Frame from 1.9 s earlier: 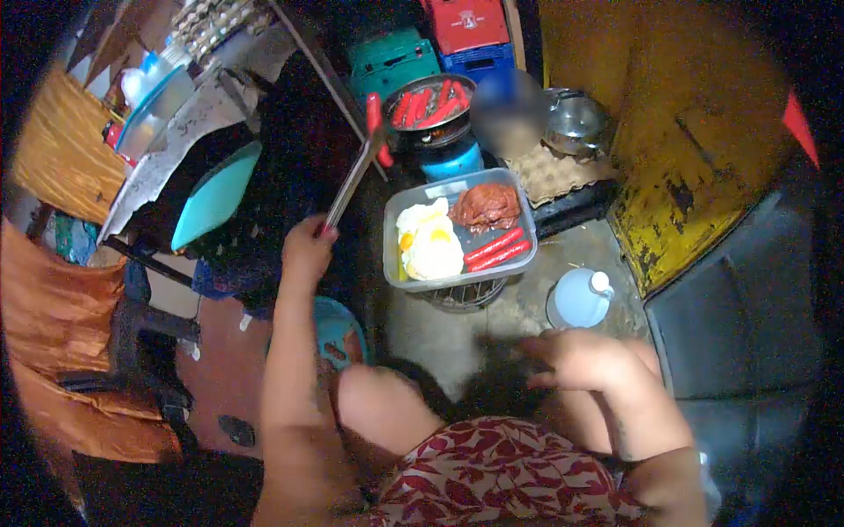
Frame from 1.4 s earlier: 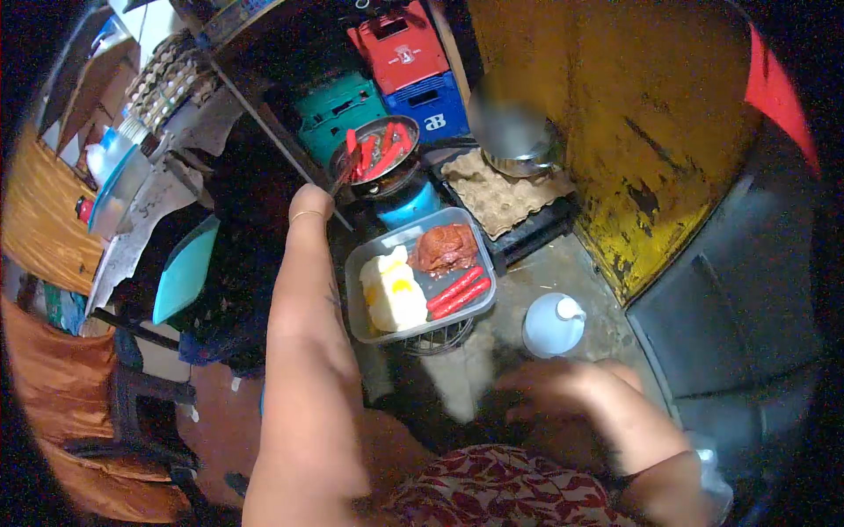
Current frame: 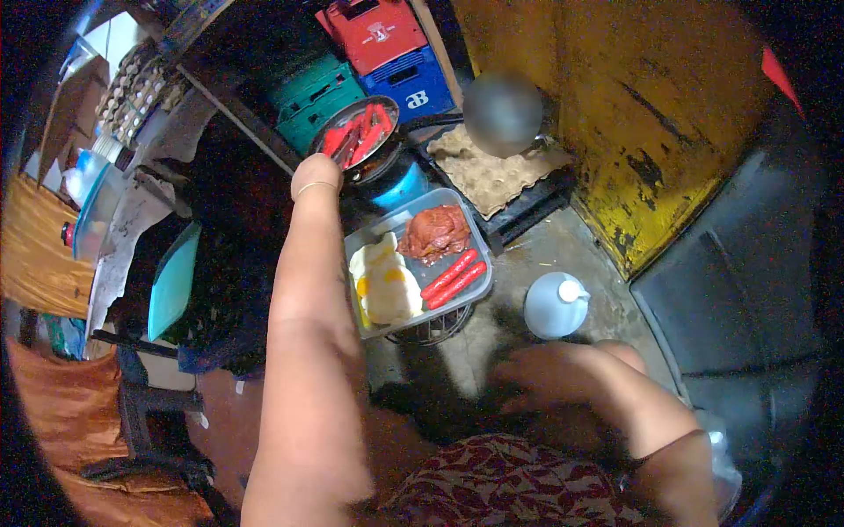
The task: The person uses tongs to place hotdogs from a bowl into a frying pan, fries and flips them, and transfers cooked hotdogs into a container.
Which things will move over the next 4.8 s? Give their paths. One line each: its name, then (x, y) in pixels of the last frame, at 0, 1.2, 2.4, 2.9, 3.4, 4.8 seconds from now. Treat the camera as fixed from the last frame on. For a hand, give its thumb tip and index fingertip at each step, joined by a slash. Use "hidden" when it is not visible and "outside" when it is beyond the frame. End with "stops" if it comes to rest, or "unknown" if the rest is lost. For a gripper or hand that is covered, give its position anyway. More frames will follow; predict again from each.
metal tongs with red handle end: (346, 149) (357, 265) (388, 309) (392, 302) (324, 208) (341, 182)
red hotdog: (360, 142) (403, 216) (448, 284) stops
left hand: (328, 177)/(326, 172) (331, 320)/(330, 302) (344, 335)/(349, 318) (353, 337)/(355, 319) (313, 266)/(304, 249) (345, 227)/(330, 219)
right hand: (508, 415)/(500, 381) (515, 413)/(507, 373) (507, 410)/(497, 374) (503, 407)/(495, 377) (498, 385)/(497, 364) (519, 412)/(512, 380)

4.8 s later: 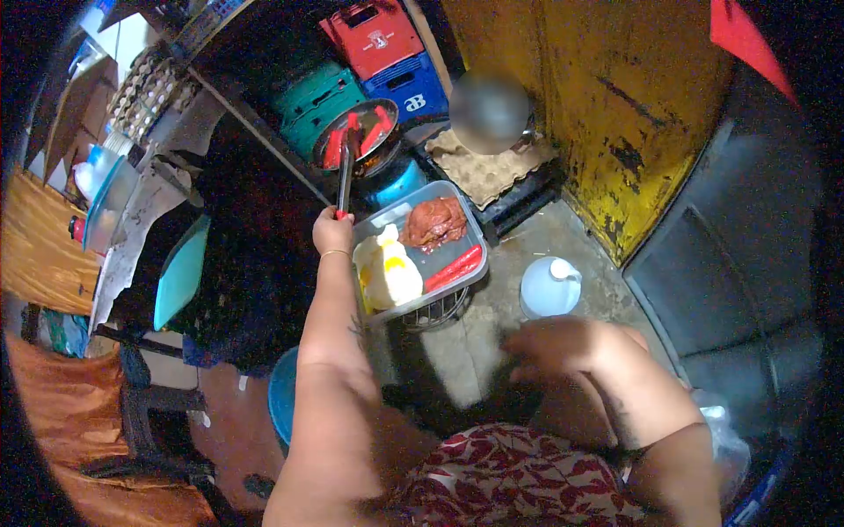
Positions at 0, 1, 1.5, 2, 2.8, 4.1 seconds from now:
metal tongs with red handle end: (346, 174) (400, 283) (402, 279) (344, 199) (343, 160) (363, 147)
red hotdog: (352, 133) (451, 259) stops
left hand: (350, 215)/(336, 209) (357, 313)/(366, 294) (356, 311)/(365, 292) (328, 249)/(321, 233) (320, 183)/(315, 186) (352, 171)/(349, 172)
right hand: (516, 377)/(508, 348) (511, 368)/(501, 342) (511, 369)/(501, 339) (515, 372)/(508, 342) (524, 360)/(516, 334) (522, 360)/(509, 332)

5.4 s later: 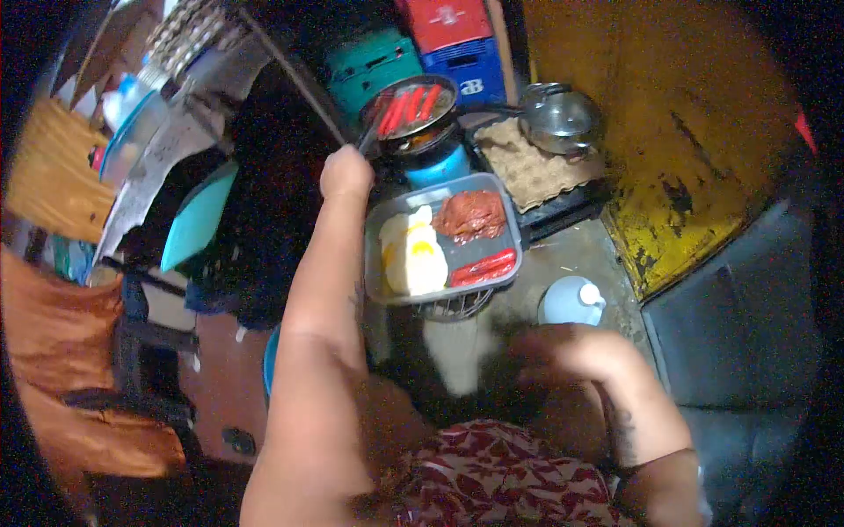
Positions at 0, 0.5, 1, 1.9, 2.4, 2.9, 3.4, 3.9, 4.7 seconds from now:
metal tongs with red handle end: (371, 129) (269, 296) (285, 397) (292, 396) (327, 214) (411, 123) (403, 119) (339, 169) (366, 139)
red hotdog: hidden (277, 389) (287, 376) (280, 343) (357, 141) (435, 96) (437, 102) stops
left hand: (359, 161)/(356, 162) (270, 344)/(266, 332) (283, 421)/(283, 422) (298, 433)/(302, 428) (313, 270)/(313, 258) (395, 154)/(388, 152) (395, 153)/(386, 157) (329, 205)/(319, 198) (349, 147)/(347, 150)
right hand: (525, 367)/(516, 348) (497, 397)/(496, 364) (473, 402)/(470, 370) (497, 412)/(497, 375) (507, 412)/(502, 380) (525, 401)/(520, 363) (526, 394)/(522, 356) (509, 402)/(501, 381) (511, 389)/(511, 356)

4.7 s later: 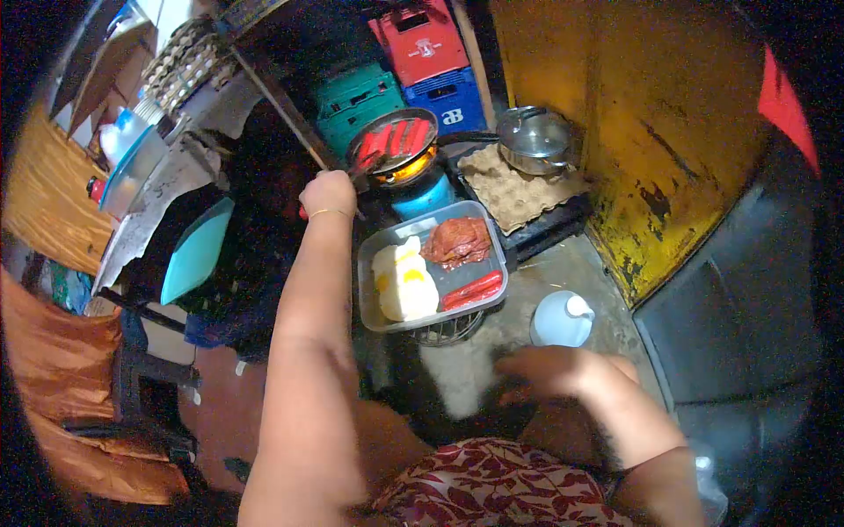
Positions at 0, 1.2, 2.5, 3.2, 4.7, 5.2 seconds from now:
metal tongs with red handle end: (353, 175) (351, 170) (354, 172) (346, 162) (377, 161) (381, 157)
left hand: (338, 183)/(336, 186) (320, 191)/(318, 191) (329, 189)/(330, 189) (325, 169)/(322, 173) (350, 178)/(351, 181) (356, 178)/(357, 178)

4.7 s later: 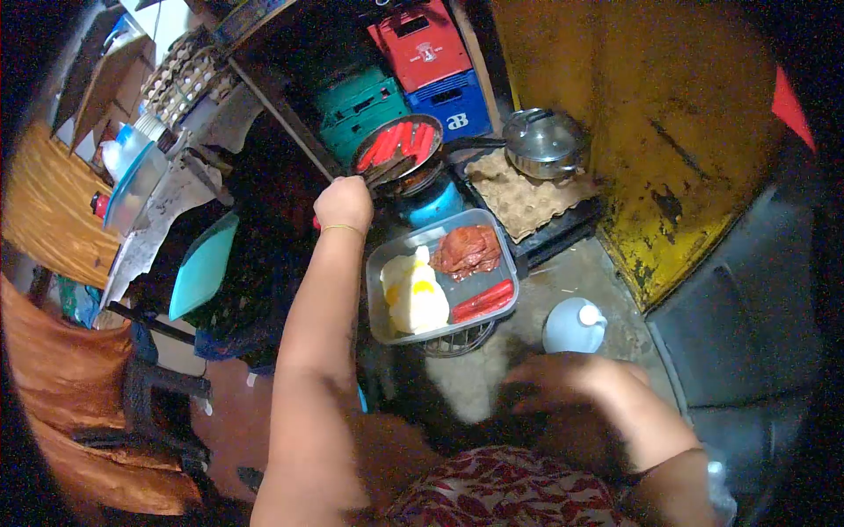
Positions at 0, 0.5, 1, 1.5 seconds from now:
metal tongs with red handle end: (381, 173) (386, 168) (394, 163) (397, 165)
left hand: (354, 192)/(355, 194) (360, 190)/(362, 190) (374, 184)/(373, 186) (376, 186)/(373, 189)

